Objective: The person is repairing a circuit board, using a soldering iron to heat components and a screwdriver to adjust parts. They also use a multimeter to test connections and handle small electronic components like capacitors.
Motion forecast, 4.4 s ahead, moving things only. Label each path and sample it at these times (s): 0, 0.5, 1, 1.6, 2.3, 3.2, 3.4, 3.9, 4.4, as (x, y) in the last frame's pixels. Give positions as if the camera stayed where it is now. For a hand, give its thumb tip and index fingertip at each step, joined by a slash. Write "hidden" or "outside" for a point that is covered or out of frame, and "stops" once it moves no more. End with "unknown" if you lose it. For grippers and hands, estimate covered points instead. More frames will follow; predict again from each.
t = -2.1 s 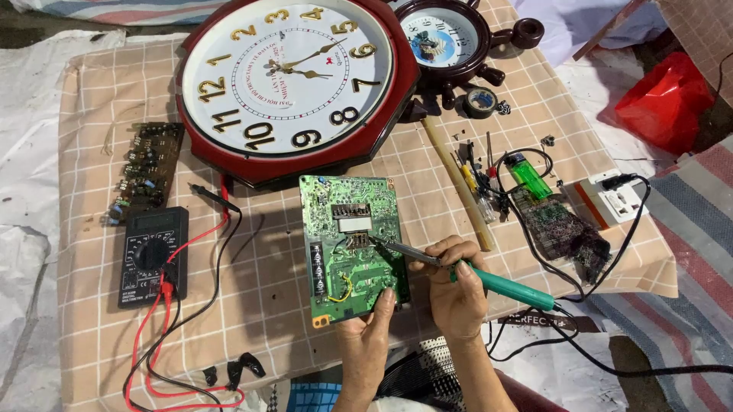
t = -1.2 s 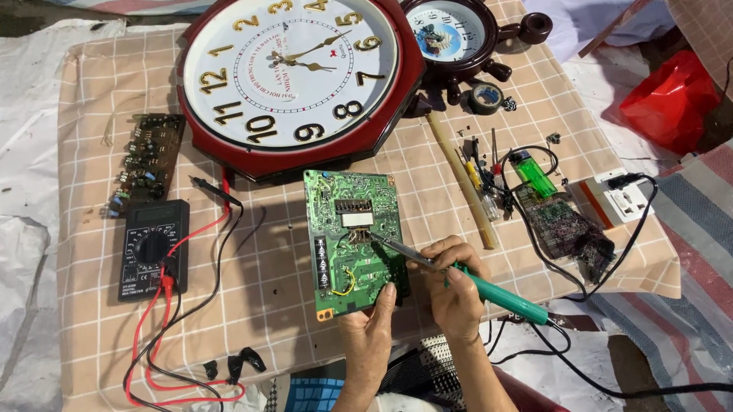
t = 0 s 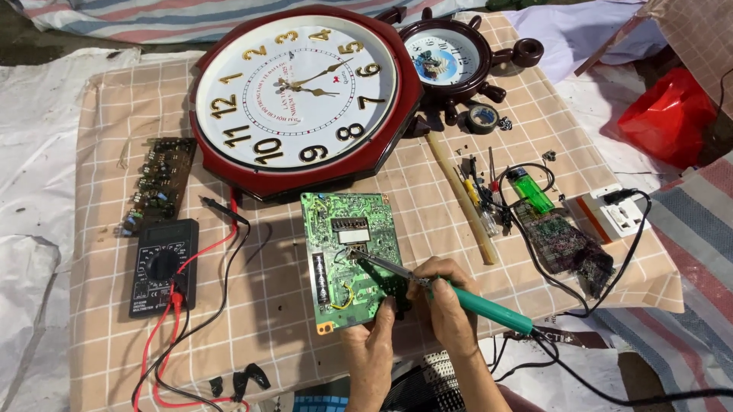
green-handled soldering iron: (447, 292) (460, 293) (457, 292) (454, 292) (457, 294) (459, 291) (458, 298) (468, 275) (508, 208)
left hand: (388, 308)/(387, 307) (384, 307)/(376, 292) (384, 307)/(386, 314) (382, 307)/(366, 346) (382, 306)/(381, 318) (381, 305)/(381, 309) (382, 303)/(381, 300) (380, 298)/(375, 290) (379, 294)/(362, 286)
right hand: (436, 284)/(419, 276) (454, 279)/(434, 281) (447, 278)/(428, 280) (444, 277)/(426, 278) (445, 280)/(427, 283) (445, 272)/(429, 275) (436, 285)/(422, 286) (438, 257)/(428, 263) (516, 191)/(479, 186)

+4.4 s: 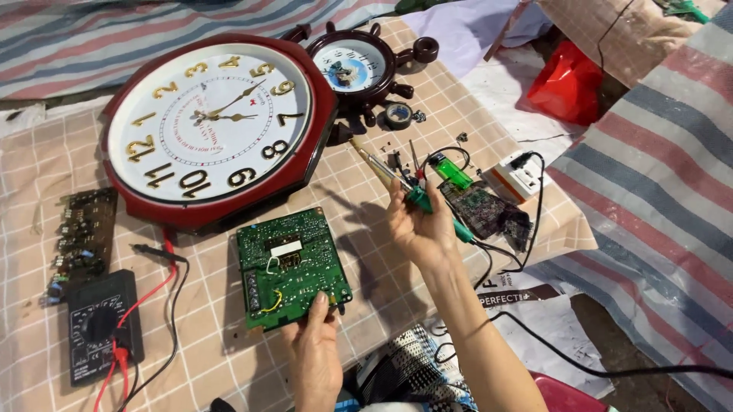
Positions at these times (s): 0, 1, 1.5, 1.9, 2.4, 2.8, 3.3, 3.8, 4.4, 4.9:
green and tan circuit board: (291, 268) (283, 267) (294, 262) (285, 266) (290, 269) (294, 271) (293, 270) (264, 247) (244, 300) (257, 312)
green-handled soldering iron: (417, 198) (430, 187) (422, 203) stops
yellow and clear screwdriver: (396, 197) (396, 197) (396, 197) (408, 199) (407, 210) (389, 228) (390, 229) (406, 216) (364, 281) (358, 312)
left hand: (322, 304)/(306, 300) (297, 315)/(307, 316) (310, 306)/(319, 308) (303, 325)/(315, 312) (265, 348)/(256, 335) (251, 284)/(226, 265) (306, 325)/(307, 268) (254, 301)/(258, 253) (223, 355)/(240, 331) (239, 372)/(255, 334)
right hand: (429, 181)/(398, 181) (475, 164)/(458, 152) (410, 218)/(419, 204) (428, 204)/(430, 199) (453, 205)/(450, 208) (438, 220)/(431, 219) (436, 225)/(428, 227) (430, 225)/(436, 203) (400, 289)/(404, 267) (394, 319)/(399, 293)

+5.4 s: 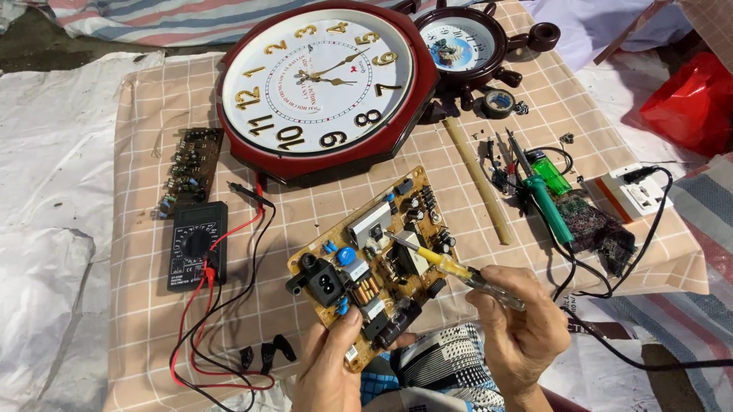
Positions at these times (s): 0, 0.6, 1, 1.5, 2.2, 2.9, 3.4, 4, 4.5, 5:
green and tan circuit board: (372, 265) (370, 268) (371, 270) (366, 265) (352, 268) (347, 269) (348, 268) (351, 271) (350, 271) (352, 265)
yellow and clear screwdriver: (463, 272) (455, 279) (456, 277) (453, 273) (438, 265) (433, 262) (434, 263) stops
left hand: (354, 322)/(362, 301) (351, 324)/(359, 309) (357, 333)/(358, 303) (352, 327)/(360, 320) (344, 325)/(355, 322) (340, 328)/(345, 326) (355, 340)/(352, 315) (345, 329)/(354, 329) (343, 328)/(356, 319) (351, 327)/(362, 315)
right hand: (477, 294)/(490, 273) (466, 294)/(475, 286) (469, 293)/(480, 286) (472, 284)/(485, 279) (445, 289)/(464, 266) (441, 282)/(470, 257) (455, 269)/(470, 260) (454, 273)/(480, 259) (449, 276)/(473, 244) (452, 277)/(473, 265)

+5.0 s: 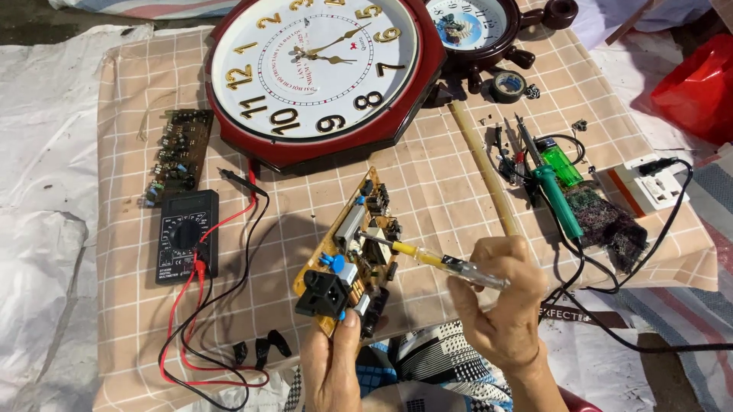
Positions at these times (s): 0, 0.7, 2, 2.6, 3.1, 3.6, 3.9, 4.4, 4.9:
green and tan circuit board: (349, 257) (347, 261) (366, 262) (365, 264) (360, 264) (362, 264) stops
left hand: (348, 323)/(360, 310) (344, 322)/(357, 301) (357, 325)/(369, 315) (354, 316)/(368, 302) (349, 311)/(361, 315) (350, 311)/(364, 318) (353, 315)/(365, 318) (357, 316)/(369, 300) (360, 315)/(374, 297)
right hand: (456, 273)/(479, 262) (453, 277)/(476, 259) (474, 275)/(473, 269) (471, 280)/(481, 260) (471, 282)/(472, 265) (465, 272)/(478, 257) (479, 260)/(495, 246) (481, 259)/(493, 242) (479, 265)/(494, 260)

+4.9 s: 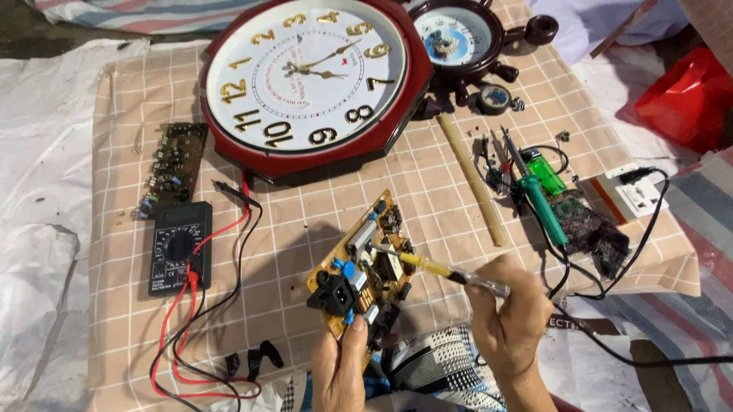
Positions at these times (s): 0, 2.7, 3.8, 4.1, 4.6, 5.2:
green and tan circuit board: (362, 272) (357, 254) (366, 255) stops
yellow and clear screwdriver: (447, 272) (436, 253) (448, 253) stops
left hand: (355, 325)/(369, 307) (357, 306)/(355, 287) (366, 311)/(370, 289) (365, 312)/(365, 286) (365, 316)/(370, 310) (365, 314)/(365, 285)
right hand: (471, 275)/(485, 270) (450, 264)/(468, 255) (445, 270)/(483, 238) (458, 258)/(460, 242) (446, 266)/(477, 236) (458, 258)/(467, 241)

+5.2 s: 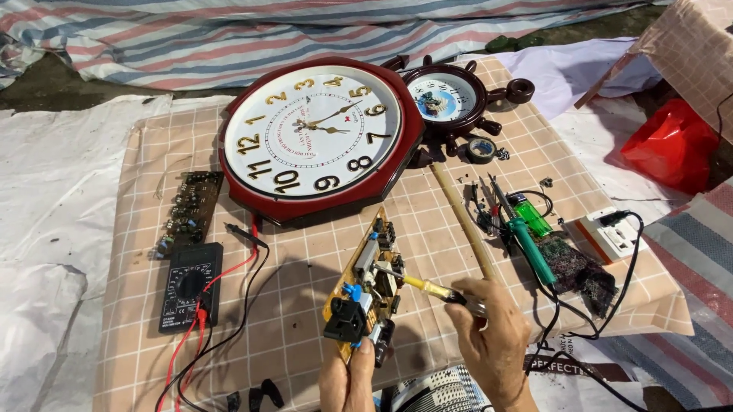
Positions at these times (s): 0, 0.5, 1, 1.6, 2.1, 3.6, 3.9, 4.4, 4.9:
yellow and clear screwdriver: (441, 293) (439, 292) (438, 295) (440, 295) (437, 297) (433, 287) (432, 288) (430, 285) (426, 286)
left hand: (365, 351)/(365, 323) (364, 348)/(369, 329) (365, 347)/(366, 320) (368, 351)/(369, 328) (366, 351)/(372, 332) (361, 347)/(362, 321) (361, 348)/(359, 324) (360, 344)/(371, 340) (357, 345)/(359, 321)
right hand: (451, 297)/(459, 281) (437, 301)/(472, 282) (436, 302)/(458, 290) (451, 299)/(449, 277) (440, 304)/(469, 292) (449, 292)/(448, 279) (449, 292)/(457, 285) (429, 299)/(455, 269) (432, 294)/(453, 284)

